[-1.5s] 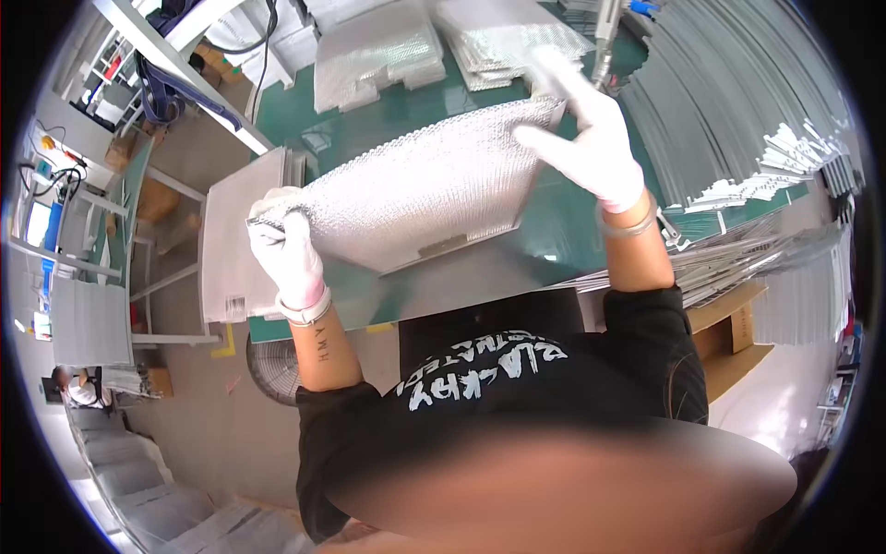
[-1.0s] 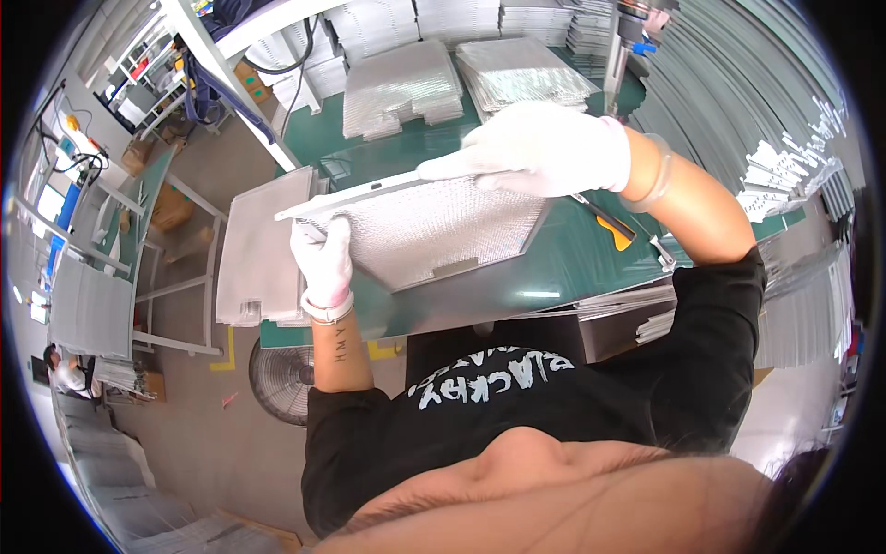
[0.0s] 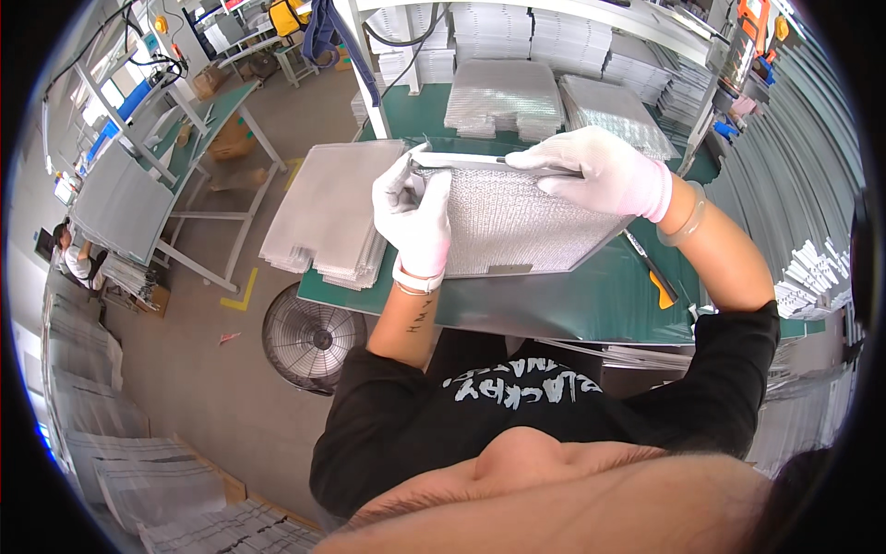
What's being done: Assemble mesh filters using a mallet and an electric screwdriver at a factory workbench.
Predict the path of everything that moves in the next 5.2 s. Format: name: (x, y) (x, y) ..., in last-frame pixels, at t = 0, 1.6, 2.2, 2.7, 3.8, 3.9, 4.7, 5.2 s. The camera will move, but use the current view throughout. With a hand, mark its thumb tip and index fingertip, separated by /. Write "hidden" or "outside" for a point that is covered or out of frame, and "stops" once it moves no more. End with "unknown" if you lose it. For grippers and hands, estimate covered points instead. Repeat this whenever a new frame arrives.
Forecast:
framed metal mesh filter: (512, 222) (531, 207) (506, 198) (503, 196) (524, 207) (526, 207) (536, 191) (514, 178)
mallet with yellow-green tip: (642, 253) (648, 261) (691, 238) (794, 231) (639, 286) (651, 279) stops
orange electric screwdriver with screw feeder: (739, 58) (739, 58) (739, 58) (739, 58) (739, 58) (739, 58) (680, 121) (661, 132)
left hand: (443, 174)/(411, 156) (535, 166)/(578, 161) (614, 227)/(615, 163) (617, 216)/(616, 155) (616, 265)/(630, 224) (619, 268)/(634, 233) (636, 237)/(634, 229) (633, 250)/(640, 237)
right hand: (551, 185)/(514, 160) (654, 287)/(665, 272) (713, 317)/(710, 283) (768, 320)/(793, 277) (650, 332)/(652, 304) (662, 306)/(668, 277) (739, 32)/(730, 48) (737, 89)/(709, 94)

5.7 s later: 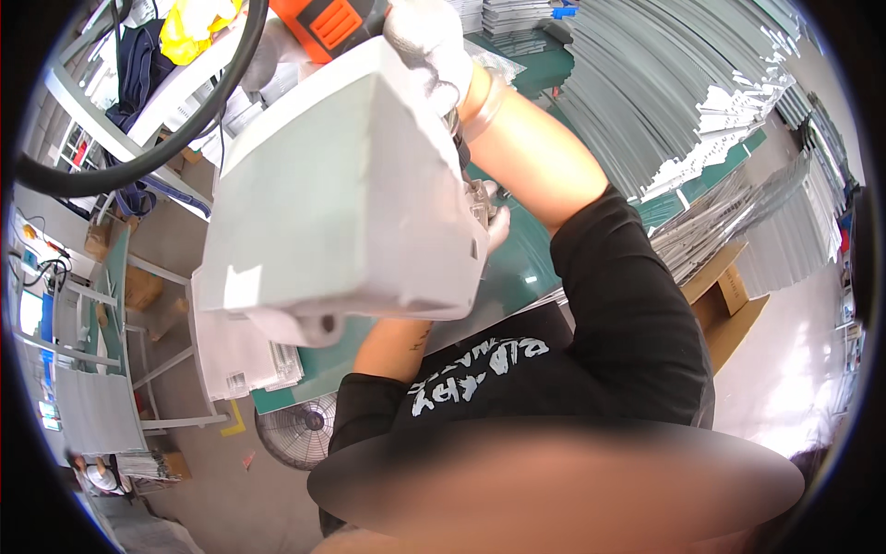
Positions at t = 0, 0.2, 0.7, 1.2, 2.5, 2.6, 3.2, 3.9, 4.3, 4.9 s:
framed metal mesh filter: (346, 225) (351, 224) (361, 221) (393, 294) (523, 344) (528, 342) (535, 344) (488, 333) (424, 291) (413, 297)
mallet with yellow-green tip: (542, 211) (542, 211) (542, 211) (542, 211) (542, 211) (542, 211) (542, 211) (542, 211) (542, 211) (391, 247)
orange electric screwdriver with screw feeder: (388, 125) (421, 112) (482, 88) (472, 42) (468, 187) (453, 202) (476, 217) (529, 72) outside outside
left hand: (499, 211)/(492, 199) (494, 219)/(484, 210) (486, 217)/(476, 197) (442, 375)/(430, 371) (496, 341)/(486, 322) (499, 341)/(489, 322) (509, 343)/(506, 320) (469, 296)/(447, 298) (364, 262)/(344, 240) (410, 389)/(404, 375)
right hand: (395, 32)/(273, 62) (388, 11)/(318, 21) outside/(417, 8) outside (461, 132)/(428, 143) (459, 203)/(400, 177) (504, 227)/(421, 192) outside (579, 147)/(580, 108) (432, 267)/(407, 240)

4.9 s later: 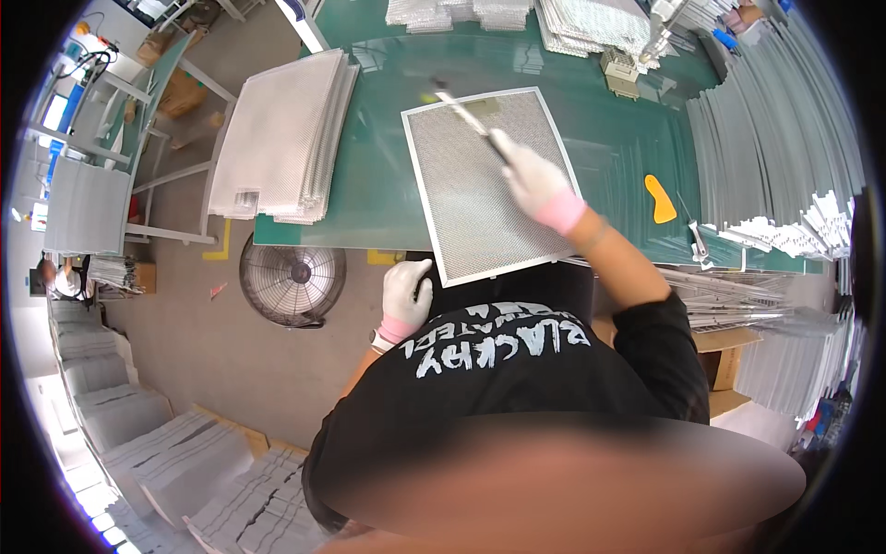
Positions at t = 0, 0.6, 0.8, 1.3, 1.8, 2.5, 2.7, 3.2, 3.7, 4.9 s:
framed metal mesh filter: (487, 187) (487, 187) (487, 187) (507, 184) (518, 182) (543, 158) (582, 195) (522, 86) (586, 168) (498, 151)
mallet with yellow-green tip: (482, 130) (457, 118) (552, 111) (611, 143) (641, 272) (665, 238) (649, 235) (785, 212) (757, 192) (613, 197)
left hand: (425, 280)/(427, 263) (425, 280)/(428, 263) (421, 284)/(425, 268) (449, 278)/(453, 256) (466, 271)/(480, 248) (478, 177)/(490, 159) (565, 168)/(588, 155) (634, 161)/(630, 126) (613, 201)/(605, 141) (428, 152)/(476, 165)
right hand: (514, 170)/(503, 131) (490, 160)/(474, 122) (561, 147)/(561, 114) (621, 187)/(622, 152) (640, 310)/(649, 281) (659, 287)/(678, 258) (638, 285)/(663, 248) (759, 267)/(785, 234) (759, 261)/(778, 222) (637, 250)/(663, 216)

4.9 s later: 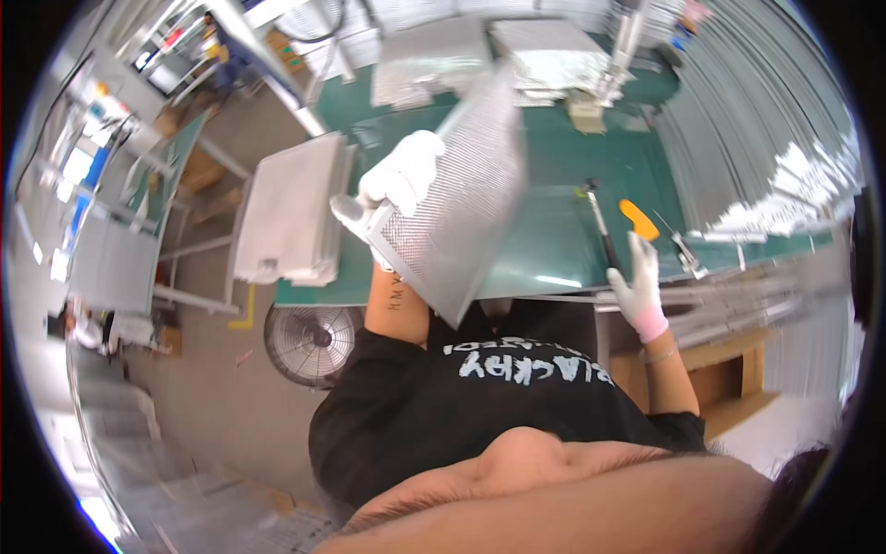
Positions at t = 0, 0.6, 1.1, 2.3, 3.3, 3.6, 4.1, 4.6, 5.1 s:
framed metal mesh filter: (457, 194) (661, 184) hidden hidden hidden hidden hidden hidden hidden
notched metal mesh sheet: (288, 211) (288, 211) (305, 193) (302, 189) (415, 189) (468, 196) (474, 201) stops
notched metal mesh sheet: (426, 60) (426, 60) (426, 60) (426, 60) (426, 60) (426, 60) (449, 44) (438, 33) (448, 54)
left hand: (403, 198)/(447, 208) (343, 193)/(315, 172) (321, 231)/(287, 230) (311, 252)/(272, 232) (414, 273)/(397, 248) (469, 236)/(455, 216) (419, 82)/(405, 79) (368, 59)/(353, 48) (397, 110)/(382, 81)
right hand: (625, 274)/(643, 236) (781, 295)/(803, 273) unknown

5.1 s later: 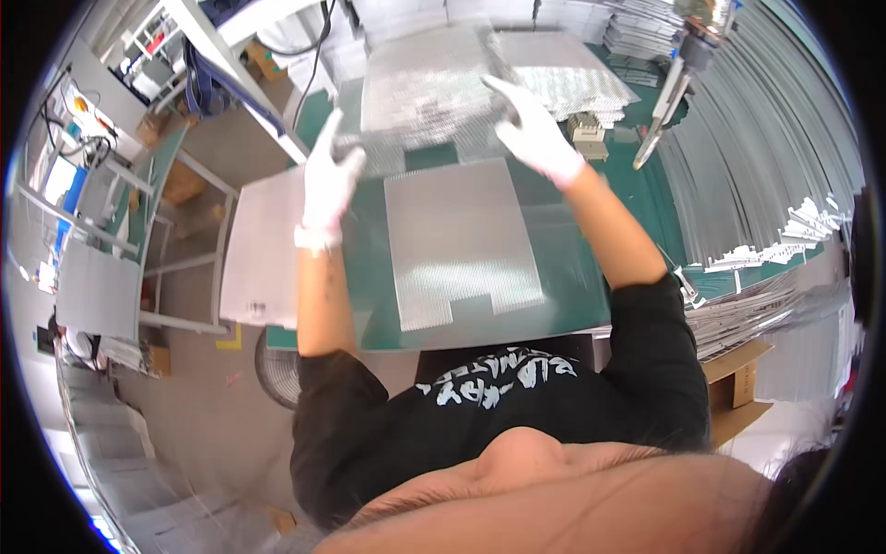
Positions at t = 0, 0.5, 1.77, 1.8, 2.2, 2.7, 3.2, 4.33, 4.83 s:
notched metal mesh sheet: (422, 104) (443, 240) (461, 227) (461, 227) (461, 227) hidden hidden hidden hidden
notched metal mesh sheet: (561, 69) (561, 69) (540, 66) (538, 64) (432, 158) (456, 227) (462, 233) (473, 268) (473, 275)
left hand: (364, 154)/(345, 119) (422, 308)/(404, 285) (419, 296)/(396, 260) (414, 297)/(388, 263) (440, 269)/(414, 239) (433, 290)/(399, 254) (437, 289)/(406, 255) (457, 350)/(471, 348) (464, 352)/(478, 350)
right hand: (504, 124)/(490, 81) (517, 284)/(521, 248) (565, 75)/(598, 62) (572, 60)/(607, 49) (471, 323)/(499, 247) (534, 271)/(543, 224) (531, 270)/(538, 241) (509, 362)/(501, 359) (501, 354)/(497, 358)

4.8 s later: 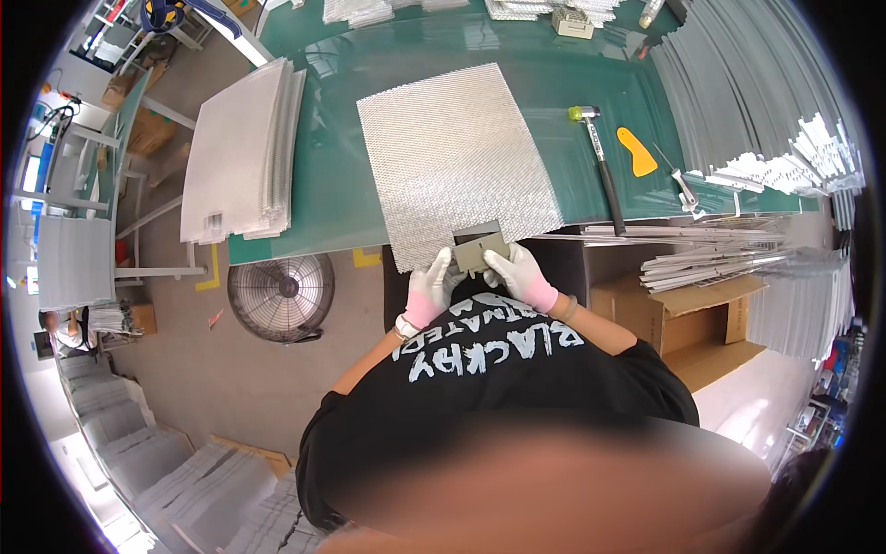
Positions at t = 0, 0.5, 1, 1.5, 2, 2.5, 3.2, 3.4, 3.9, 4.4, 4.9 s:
notched metal mesh sheet: (454, 163) (453, 161) (459, 162) (471, 183) (470, 192) (465, 194) (457, 139) (456, 137) (456, 137) (456, 137) (445, 136)
gray plastic latch handle: (480, 252) (479, 257) (497, 244) (526, 261) (522, 264) (517, 264) (479, 194) (481, 195) (481, 195) (481, 195) (432, 215)
long aluminum frame strip: hidden hidden hidden hidden hidden hidden (634, 247) (603, 257) (598, 322) (559, 284) (541, 204)
left hand: (443, 251)/(459, 250) (461, 256)/(469, 262) (464, 302)/(476, 296) (524, 231)/(534, 189) (523, 234)/(530, 192) (504, 244)/(521, 195) (500, 246)/(517, 235) (477, 263)/(481, 248) (313, 252)/(351, 257) (404, 268)/(382, 247) (498, 209)/(512, 197)
right hand: (485, 253)/(480, 259) (506, 234)/(497, 243) (489, 252)/(474, 263) (544, 237)/(530, 240) (531, 237)/(524, 236) (521, 240)/(514, 245) (562, 247)/(557, 236) (498, 279)/(497, 277) (759, 273)/(750, 267) (564, 106)/(555, 114) (537, 223)/(549, 187)

